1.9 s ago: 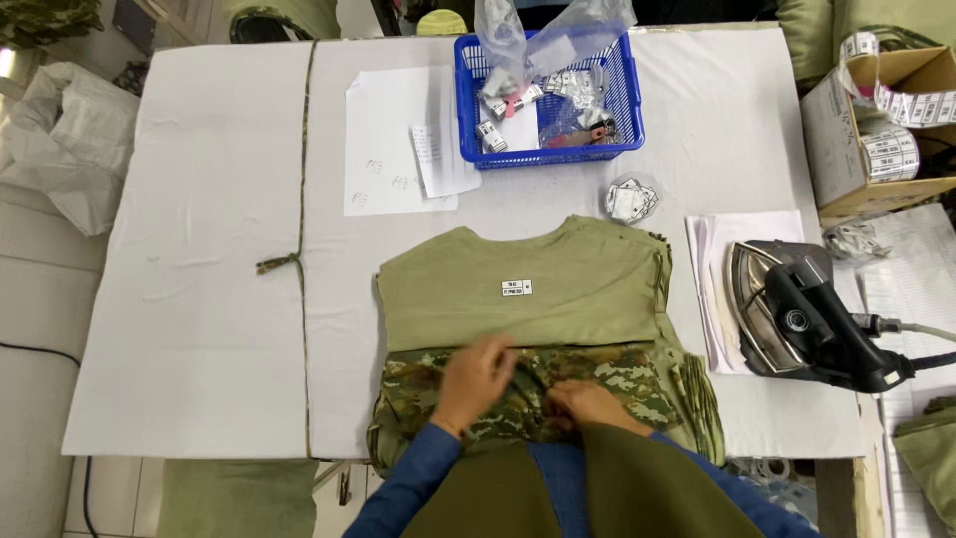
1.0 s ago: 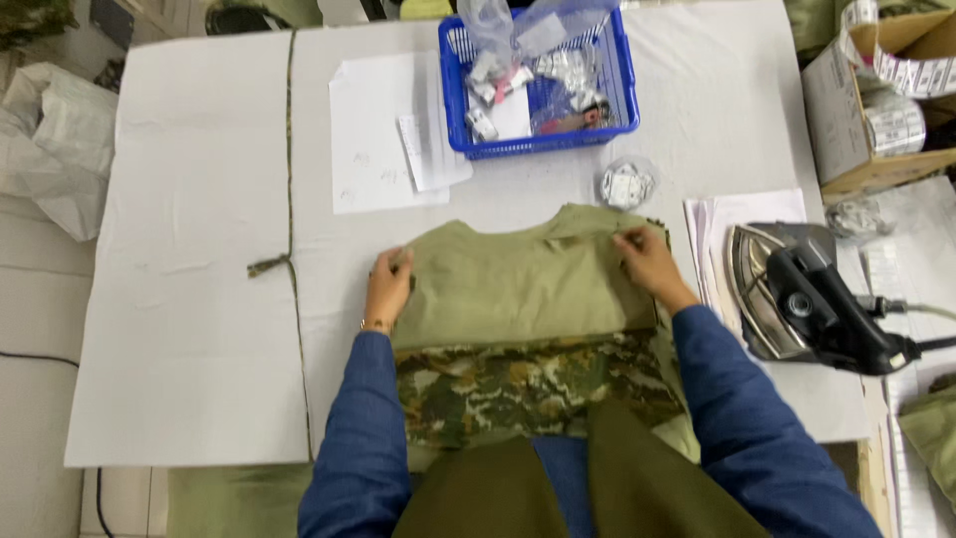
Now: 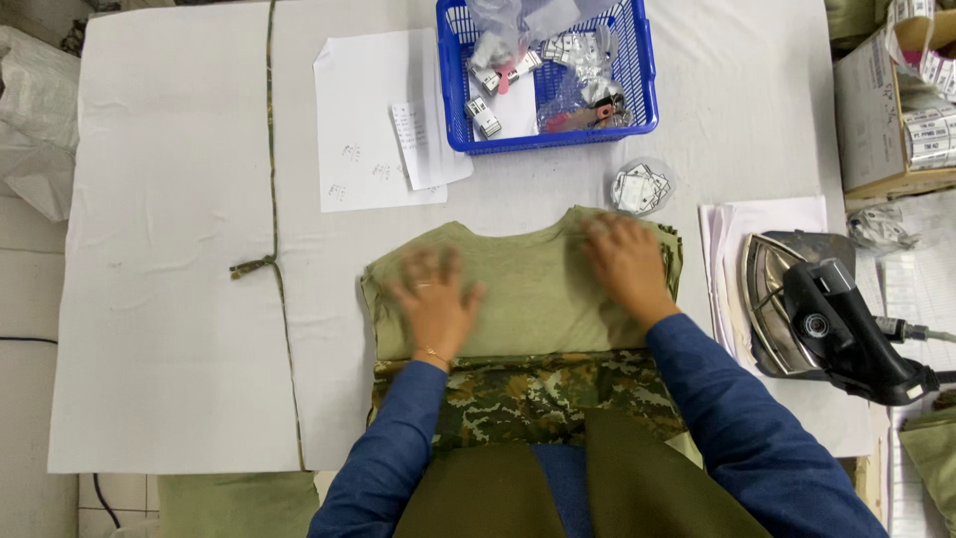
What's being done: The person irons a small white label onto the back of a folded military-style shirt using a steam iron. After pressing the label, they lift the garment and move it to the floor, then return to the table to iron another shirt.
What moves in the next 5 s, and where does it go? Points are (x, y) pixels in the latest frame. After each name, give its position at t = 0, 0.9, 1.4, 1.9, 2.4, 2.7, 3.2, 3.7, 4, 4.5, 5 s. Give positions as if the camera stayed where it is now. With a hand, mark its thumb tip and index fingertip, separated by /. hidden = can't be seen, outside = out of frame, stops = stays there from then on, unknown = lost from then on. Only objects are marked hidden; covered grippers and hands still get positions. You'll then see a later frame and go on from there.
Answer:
black steam iron: (825, 320) (825, 320) (825, 320) (825, 320) (825, 320) (825, 320) (825, 320) (806, 305) (580, 284) (728, 282) (818, 325)
small white label: hidden hidden (507, 287) (485, 276) (508, 284) stops
left hand: (481, 294)/(453, 256) (445, 282)/(415, 254) (512, 291)/(503, 268) (481, 281)/(484, 279) (499, 290)/(478, 264) (502, 301)/(453, 258) (498, 302)/(454, 259) (525, 442)/(514, 408) (525, 426)/(518, 421) (515, 421)/(520, 414) (508, 411)/(512, 410)
right hand: (586, 255)/(587, 231) (650, 186)/(651, 185) (519, 300)/(525, 281) (651, 200)/(648, 188) (518, 290)/(526, 275) (525, 289)/(546, 276) (523, 289)/(546, 275) (782, 269)/(822, 259) (523, 319)/(535, 285) (668, 259)/(693, 242) (622, 351)/(650, 315)

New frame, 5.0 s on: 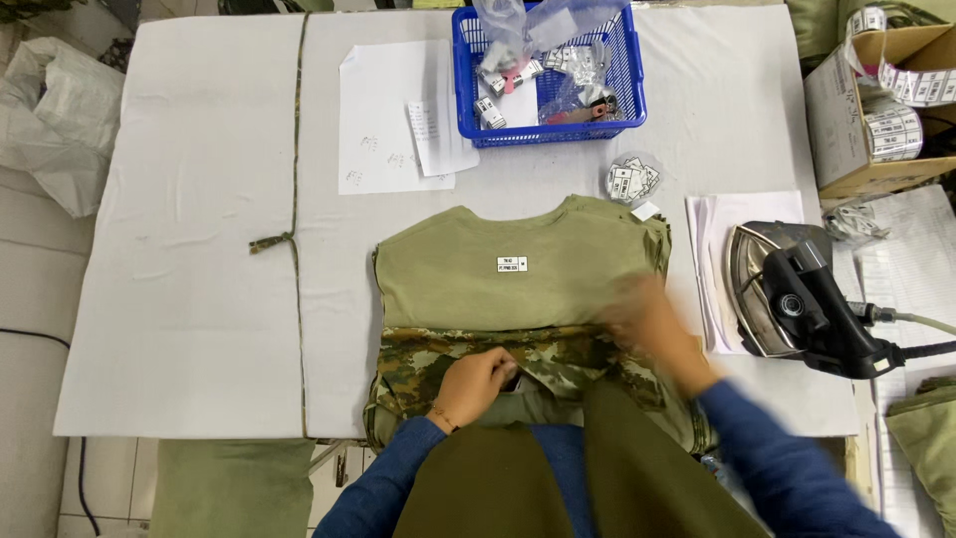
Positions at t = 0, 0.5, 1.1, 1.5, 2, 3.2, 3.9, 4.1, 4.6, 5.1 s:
black steam iron: (802, 302) (802, 302) (802, 302) (802, 302) (802, 302) (802, 302) (790, 287) (708, 264) (575, 247) (795, 285)
olive shirt panel: (526, 363) (526, 347) (522, 270) (514, 272) stops
small white label: (645, 211) (645, 211) (645, 211) (648, 209) (534, 229) (512, 261) stops
left hand: (510, 373)/(513, 375) (422, 359)/(423, 354) (434, 227)/(425, 199) (578, 321)/(583, 284) (497, 244)/(488, 231) (499, 274)/(454, 234) (426, 264)/(389, 243) (424, 265)/(388, 243) (423, 290)/(401, 264) (470, 328)/(462, 297)
right hand: (617, 319)/(643, 287) (628, 349)/(622, 327) (607, 235)/(619, 223) (640, 221)/(647, 218) (542, 245)/(541, 235) (525, 264)/(550, 252) (769, 248)/(797, 253) (664, 248)/(684, 230) (525, 264)/(538, 236) (766, 239)/(827, 223)

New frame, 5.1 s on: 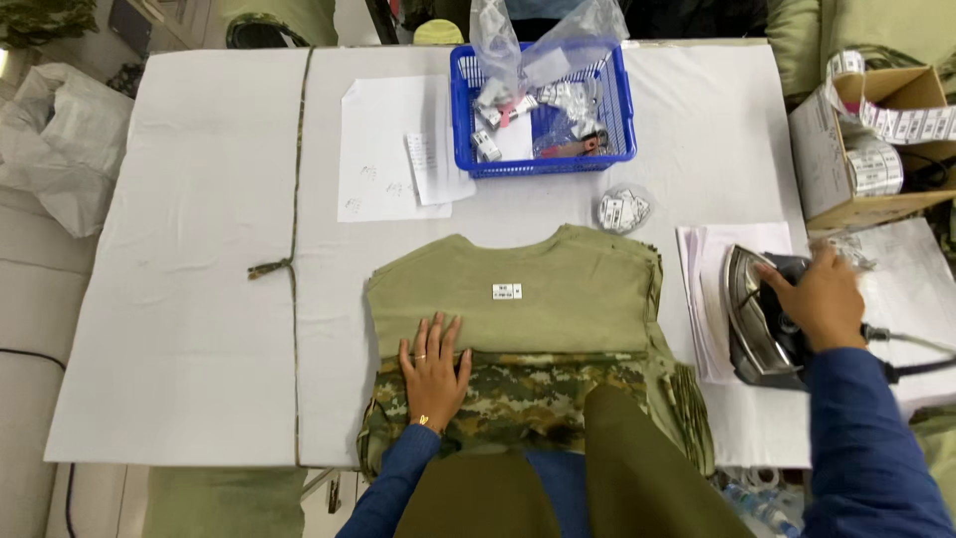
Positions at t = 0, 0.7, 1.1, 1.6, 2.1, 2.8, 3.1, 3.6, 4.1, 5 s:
olive shirt panel: hidden (516, 402) (518, 394) (553, 390) (527, 373) (512, 288) stops
left hand: (468, 358)/(459, 327) (477, 411)/(480, 399) (422, 413)/(435, 401) (574, 412)/(570, 376) (404, 390)/(414, 380) (401, 272)/(394, 274) (408, 296)/(382, 277) (441, 296)/(437, 277) (495, 294)/(475, 265) (513, 338)/(504, 321)
right hand: (759, 271)/(818, 256) (559, 421)/(558, 414) (616, 407)/(610, 408) (604, 392)/(607, 389) (663, 385)/(647, 362) (605, 261)/(631, 249) (618, 296)/(646, 275) (604, 290)/(628, 268) (626, 219)/(626, 203) (556, 276)/(554, 269)

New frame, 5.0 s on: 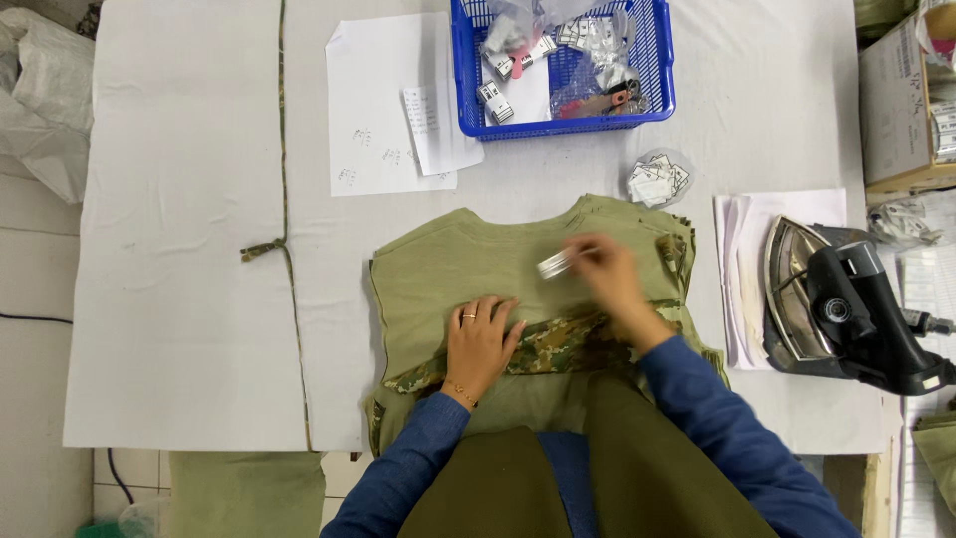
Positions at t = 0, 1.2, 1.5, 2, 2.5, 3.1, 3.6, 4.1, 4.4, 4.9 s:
black steam iron: (844, 306) (844, 306) (833, 303) (579, 265) (727, 271) (834, 315) stops
olive shirt panel: hidden hidden hidden hidden hidden (536, 350) (530, 339) (538, 322) (531, 325) (532, 328)
small white label: (554, 265) (523, 280) (523, 280) (523, 280) (523, 280) (523, 280) hidden hidden hidden hidden
left hand: (524, 330)/(514, 310) (510, 294)/(470, 252) (436, 275)/(396, 248) (420, 275)/(393, 250) (513, 369)/(504, 341) (518, 338)/(522, 334) (424, 285)/(423, 300) (396, 239)/(401, 240) (414, 269)/(388, 255) (402, 304)/(374, 285)
right hand: (572, 261)/(570, 253) (548, 290)/(573, 276) (832, 278)/(881, 289) (529, 307)/(541, 270) (675, 260)/(713, 237) (570, 380)/(559, 327) (628, 309)/(621, 286) (661, 219)/(677, 226) (638, 273)/(673, 253) (661, 301)/(681, 283)

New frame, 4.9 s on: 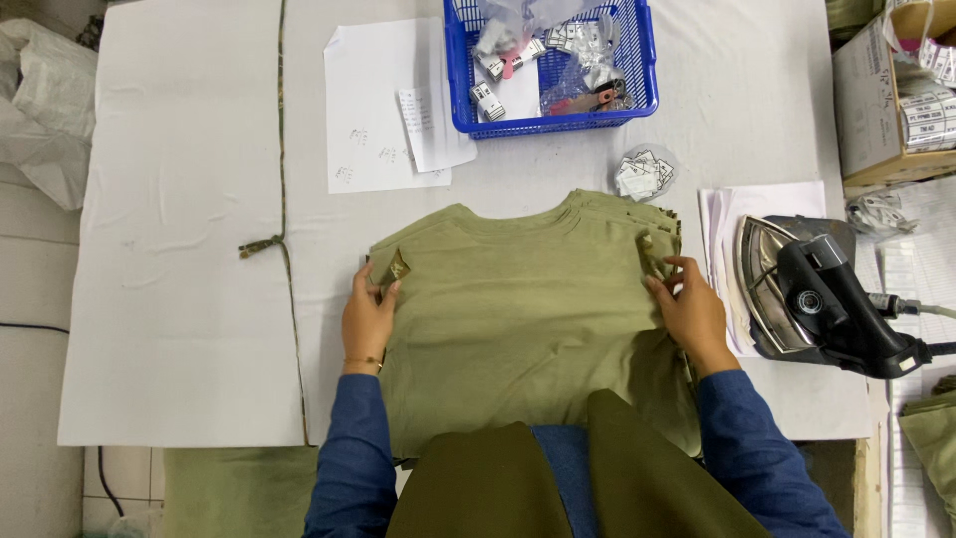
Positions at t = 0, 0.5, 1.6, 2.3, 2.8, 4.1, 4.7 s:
black steam iron: (819, 297) (819, 297) (819, 297) (819, 297) (819, 297) (585, 255) (769, 265)
left hand: (399, 289)/(371, 272) (427, 260)/(382, 242) (504, 282)/(467, 252) (507, 282)/(454, 240) (509, 286)/(454, 240) (410, 263)/(387, 240) (377, 360)/(366, 339)
right hand: (650, 285)/(669, 268) (629, 231)/(645, 213) (534, 290)/(549, 278) (534, 283)/(557, 273) (535, 283)/(556, 273) (540, 296)/(538, 262) (739, 228)/(766, 224)

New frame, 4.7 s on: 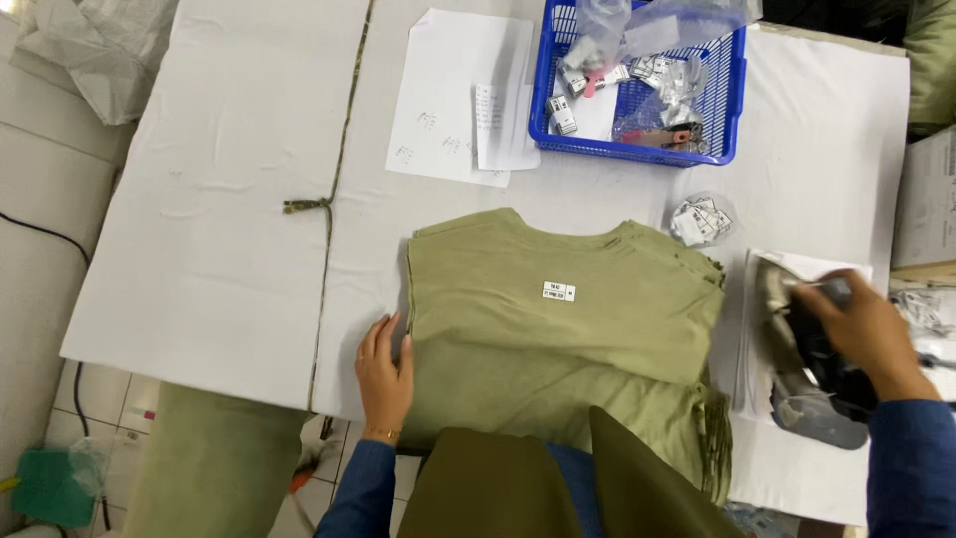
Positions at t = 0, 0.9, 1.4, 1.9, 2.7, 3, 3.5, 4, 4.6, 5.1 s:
black steam iron: (819, 338) (865, 383) (865, 383) hidden hidden hidden hidden hidden hidden hidden
olive shirt panel: (556, 326) (559, 345) (559, 379) (409, 357) (283, 225) (267, 208) (292, 168) outside (346, 90) (346, 90)
stack of olive shirt panels: (559, 338) (558, 367) (564, 395) (408, 358) (288, 228) (269, 207) (289, 168) outside (347, 92) (347, 92)
left hand: (407, 347)/(399, 324) (377, 431)/(402, 410) (386, 465)/(403, 459) outside/(41, 330) (74, 237)/(111, 223) outside/(45, 218) outside outside (212, 224)/(177, 209) (241, 466)/(243, 452)
right hand: (795, 294)/(821, 295) (754, 506)/(717, 478) (756, 508)/(757, 500) unknown

